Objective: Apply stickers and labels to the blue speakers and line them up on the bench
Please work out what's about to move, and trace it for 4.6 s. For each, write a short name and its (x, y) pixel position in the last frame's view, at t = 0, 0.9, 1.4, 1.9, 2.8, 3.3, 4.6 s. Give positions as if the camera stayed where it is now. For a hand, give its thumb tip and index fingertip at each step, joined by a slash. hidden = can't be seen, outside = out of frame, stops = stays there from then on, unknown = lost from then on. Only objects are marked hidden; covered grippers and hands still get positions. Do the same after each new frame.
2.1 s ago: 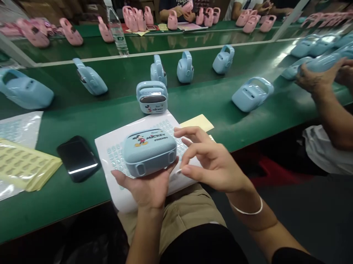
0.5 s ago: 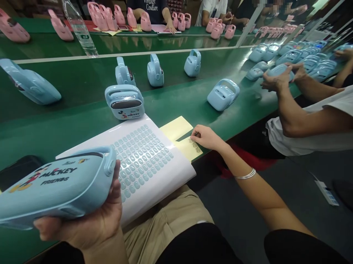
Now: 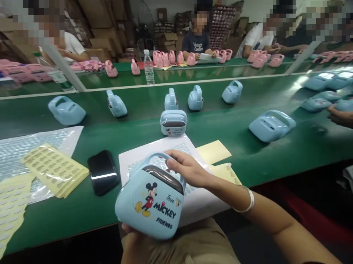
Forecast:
blue Mickey speaker: (151, 198) (140, 102) stops
blue Mickey speaker: (171, 100) (167, 104) (159, 219) (171, 236) (199, 172) stops
right hand: (164, 160)/(158, 160) (155, 91)/(159, 87) (170, 186)/(166, 180) (218, 158)/(209, 156) (232, 165)/(234, 167) (232, 170)/(234, 171) (229, 161)/(231, 163)

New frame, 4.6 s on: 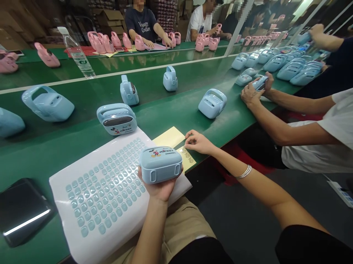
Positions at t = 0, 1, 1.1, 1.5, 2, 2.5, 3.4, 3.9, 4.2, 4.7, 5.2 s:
blue Mickey speaker: (161, 164) (162, 163) (161, 163) (162, 162) (158, 159) (150, 161) (28, 252) hidden outside (78, 242) (91, 240)
blue oval sticker: hidden hidden hidden hidden hidden hidden hidden hidden hidden outside (93, 252)
left hand: (139, 162)/(157, 148) (140, 161)/(158, 148) (140, 162)/(158, 148) (140, 161)/(158, 147) (144, 157)/(153, 146) (131, 164)/(143, 147) (8, 254)/(59, 195) unknown
right hand: (184, 146)/(186, 147) (184, 147)/(187, 148) (184, 147)/(187, 147) (186, 149)/(188, 149) (188, 150)/(191, 150) (159, 160)/(163, 161) (183, 156)/(183, 154) (107, 236)/(100, 235) (105, 234)/(108, 236) outside (97, 250)/(102, 258)

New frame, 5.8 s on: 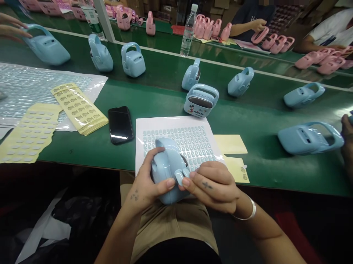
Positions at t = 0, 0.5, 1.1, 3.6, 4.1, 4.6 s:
blue Mickey speaker: (168, 171) (169, 170) (166, 169) (137, 201) (151, 193) (131, 98)
blue oval sticker: (179, 177) (179, 177) (177, 174) (159, 191) hidden hidden
right hand: (186, 177)/(184, 186) (187, 177)/(184, 186) (182, 181)/(186, 185) (160, 197)/(162, 201) (162, 153)/(159, 142) (114, 69)/(108, 53)

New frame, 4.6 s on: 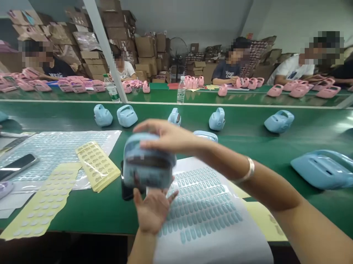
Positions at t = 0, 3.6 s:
blue Mickey speaker: (149, 161) (153, 127)
blue Mickey speaker: (174, 117) (153, 226)
left hand: (150, 181)/(161, 175) (173, 252)/(141, 207)
right hand: (138, 144)/(133, 132) (200, 214)/(196, 212)

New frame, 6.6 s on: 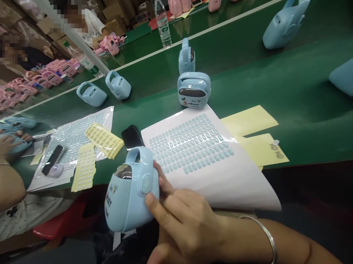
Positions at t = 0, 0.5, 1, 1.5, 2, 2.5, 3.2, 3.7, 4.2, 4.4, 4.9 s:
blue Mickey speaker: hidden (143, 193) (182, 181) (223, 146) (264, 102) (266, 104) (274, 104) (272, 104) (270, 104) stops
right hand: outside/(149, 199) (168, 192)/(166, 154) (204, 162)/(193, 147) (287, 132)/(277, 130) (278, 139)/(277, 141) (277, 142)/(278, 145) (292, 110)/(299, 112) (285, 104)/(288, 107) (288, 140)/(294, 143) (282, 144)/(285, 147) (284, 146)/(287, 149)

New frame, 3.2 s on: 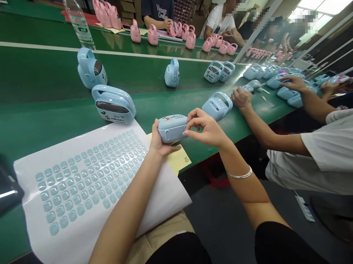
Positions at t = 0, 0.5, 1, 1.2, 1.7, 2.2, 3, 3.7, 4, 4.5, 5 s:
blue Mickey speaker: (173, 128) (173, 128) (174, 127) (174, 127) (174, 127) (174, 128) outside outside outside stops
blue Mickey speaker: (92, 70) (92, 70) (92, 70) (92, 70) (92, 70) (92, 70) (92, 70) (92, 70) outside hidden (50, 195)
small clear printed label: hidden hidden (187, 158) (187, 158) (188, 158) (191, 160) (191, 154) (186, 149) (187, 150) (153, 158) (93, 204)
left hand: (157, 118)/(172, 122) (157, 119)/(171, 124) (156, 117)/(171, 122) (156, 117)/(169, 121) (156, 118)/(169, 121) (156, 117)/(169, 121) outside (50, 84)/outside (61, 71)/(46, 66) outside/(46, 111) (28, 156)/(78, 151)
right hand: (184, 132)/(187, 133) (182, 127)/(184, 129) (189, 151)/(191, 152) (188, 154)/(189, 155) (189, 155)/(190, 157) (191, 162)/(194, 162) (190, 148)/(193, 153) (186, 143)/(189, 149) (187, 143)/(191, 149) (157, 149)/(165, 150) (99, 191)/(111, 192)

